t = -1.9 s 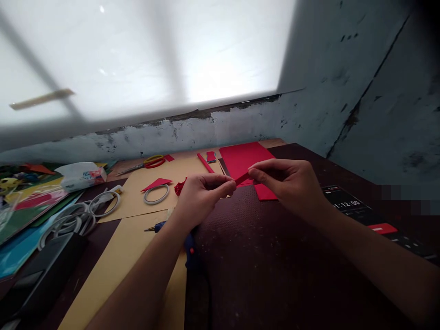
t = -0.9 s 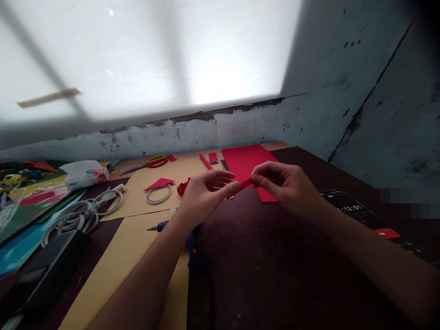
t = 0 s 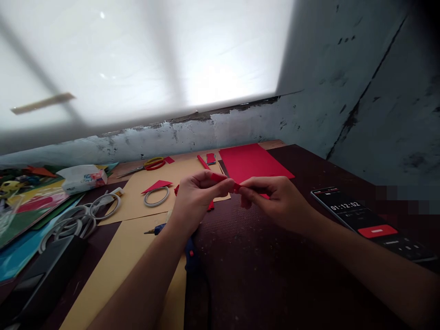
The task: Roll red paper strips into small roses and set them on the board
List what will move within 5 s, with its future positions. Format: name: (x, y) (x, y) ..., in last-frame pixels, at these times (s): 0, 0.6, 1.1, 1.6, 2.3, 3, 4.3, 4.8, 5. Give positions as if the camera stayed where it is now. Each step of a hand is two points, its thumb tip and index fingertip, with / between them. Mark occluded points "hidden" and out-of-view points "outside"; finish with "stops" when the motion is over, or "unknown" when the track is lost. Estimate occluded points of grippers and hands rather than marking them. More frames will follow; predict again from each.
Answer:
red paper strip: (236, 187) (233, 187) (234, 188) (226, 180) (220, 178) (231, 182) (228, 182) (222, 178) (218, 177)
left hand: (232, 182)/(227, 183) (233, 179)/(235, 187) (235, 183)/(234, 190) (230, 178)/(230, 185) (237, 183)/(236, 188) (226, 175)/(228, 179) (236, 181)/(234, 192) (236, 181)/(236, 189) (238, 183)/(238, 191)

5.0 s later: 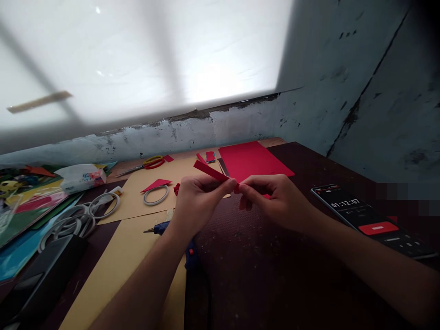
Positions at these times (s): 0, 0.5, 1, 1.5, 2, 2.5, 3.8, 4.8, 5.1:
red paper strip: (217, 175) (204, 169) (207, 170) (209, 169) (210, 169) (226, 180) (240, 204) (240, 188) (243, 180)
left hand: (236, 181)/(237, 188) (220, 169)/(220, 179) (223, 175)/(222, 183) (224, 177)/(220, 186) (225, 179)/(218, 189) (234, 193)/(230, 203) (247, 207)/(239, 220) (244, 194)/(239, 205) (239, 185)/(237, 196)
right hand: (239, 190)/(237, 201) (245, 211)/(240, 213) (248, 210)/(240, 213) (241, 210)/(237, 212) (239, 203)/(235, 199) (245, 181)/(239, 174) (237, 186)/(247, 215) (240, 184)/(253, 197) (248, 175)/(256, 191)

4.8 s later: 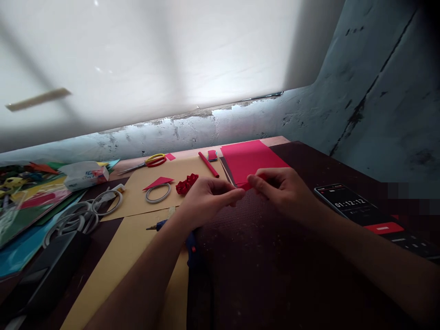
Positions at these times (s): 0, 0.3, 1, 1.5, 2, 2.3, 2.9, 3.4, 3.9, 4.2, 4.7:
red paper strip: (243, 186) (246, 179) (250, 175) (238, 201) (235, 203) (238, 200) (238, 199) (239, 196) (239, 192) (237, 196) (237, 201)
red paper strip: hidden hidden (213, 205) (213, 190) (228, 194) (234, 189) (236, 197) (239, 196) (239, 192) (237, 196) (237, 201)
left hand: (248, 193)/(242, 203) (243, 183)/(241, 194) (233, 175)/(237, 190) (217, 199)/(214, 195) (214, 202)/(222, 197) (218, 199)/(225, 197) (220, 205)/(230, 205) (227, 206)/(233, 207) (241, 202)/(239, 200) (236, 209)/(235, 208) (240, 207)/(237, 205)
right hand: (244, 182)/(256, 195) (252, 173)/(260, 189) (264, 159)/(267, 181) (240, 188)/(257, 198) (247, 198)/(254, 205) (249, 192)/(254, 202) (246, 188)/(253, 200) (244, 192)/(249, 202) (245, 182)/(242, 171) (240, 192)/(235, 178) (239, 198)/(238, 191)

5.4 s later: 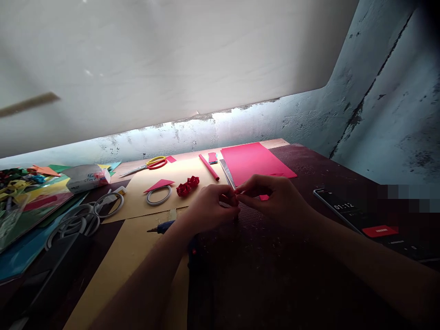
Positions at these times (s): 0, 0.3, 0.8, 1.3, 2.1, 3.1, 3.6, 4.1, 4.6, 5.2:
red paper strip: (236, 202) (236, 200) (239, 186) (238, 191) (237, 200) (252, 184) (257, 180) (263, 178) (259, 180) (255, 179)
red paper strip: (236, 202) (236, 200) (239, 186) (238, 191) (237, 200) hidden hidden hidden hidden hidden
left hand: (239, 210)/(238, 209) (239, 208)/(239, 207) (236, 202)/(237, 200) (230, 202)/(234, 202) (248, 199)/(245, 212) (250, 194)/(244, 210) (246, 185)/(240, 203) (248, 194)/(246, 186) (246, 191)/(246, 186) (242, 186)/(241, 200)
right hand: (239, 202)/(238, 194) (239, 201)/(239, 193) (243, 188)/(245, 180) (242, 187)/(242, 183) (245, 183)/(258, 202) (244, 184)/(257, 207) (247, 176)/(263, 201) (246, 177)/(263, 201) (245, 178)/(257, 202) (250, 173)/(260, 197)

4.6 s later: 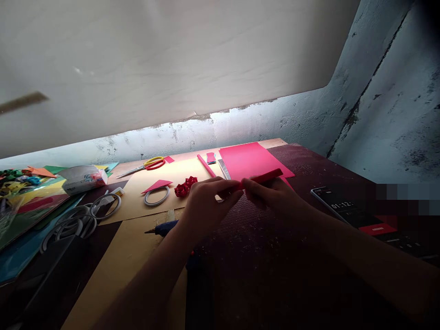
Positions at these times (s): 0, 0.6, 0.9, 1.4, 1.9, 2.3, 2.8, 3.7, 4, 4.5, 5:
red paper strip: (257, 180) (253, 179) (253, 179) (254, 182) (247, 182) (243, 185) (242, 187) (215, 193) (216, 196) (216, 196) (214, 184)
left hand: (244, 192)/(244, 186) (240, 186)/(239, 200) (241, 186)/(239, 199) (244, 189)/(243, 205) (241, 188)/(242, 203) (240, 190)/(241, 203) (239, 191)/(237, 206) (213, 198)/(209, 209) (216, 199)/(208, 211) (216, 199)/(209, 209) (209, 187)/(208, 197)
right hand: (243, 178)/(255, 202) (247, 173)/(258, 197) (247, 174)/(259, 197) (245, 180)/(261, 202) (249, 172)/(260, 197) (247, 170)/(260, 196) (246, 174)/(256, 193) (274, 198)/(271, 200) (272, 199)/(273, 200) (272, 192)/(272, 195) (278, 200)/(274, 202)

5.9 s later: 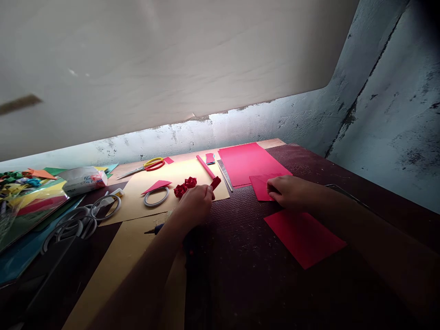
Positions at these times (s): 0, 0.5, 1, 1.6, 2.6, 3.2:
red paper strip: (214, 184) (214, 185) (215, 186) (215, 186) (213, 189) (214, 198)
left hand: (211, 188)/(212, 202) (211, 189)/(212, 204) (212, 189)/(213, 203) (213, 189)/(213, 202) (211, 190)/(211, 201) (213, 206)/(214, 206)
right hand: (271, 193)/(272, 198) (281, 198)/(272, 197) (282, 200)/(272, 200) (280, 200)/(271, 200) (281, 166)/(280, 159) (288, 181)/(285, 182)

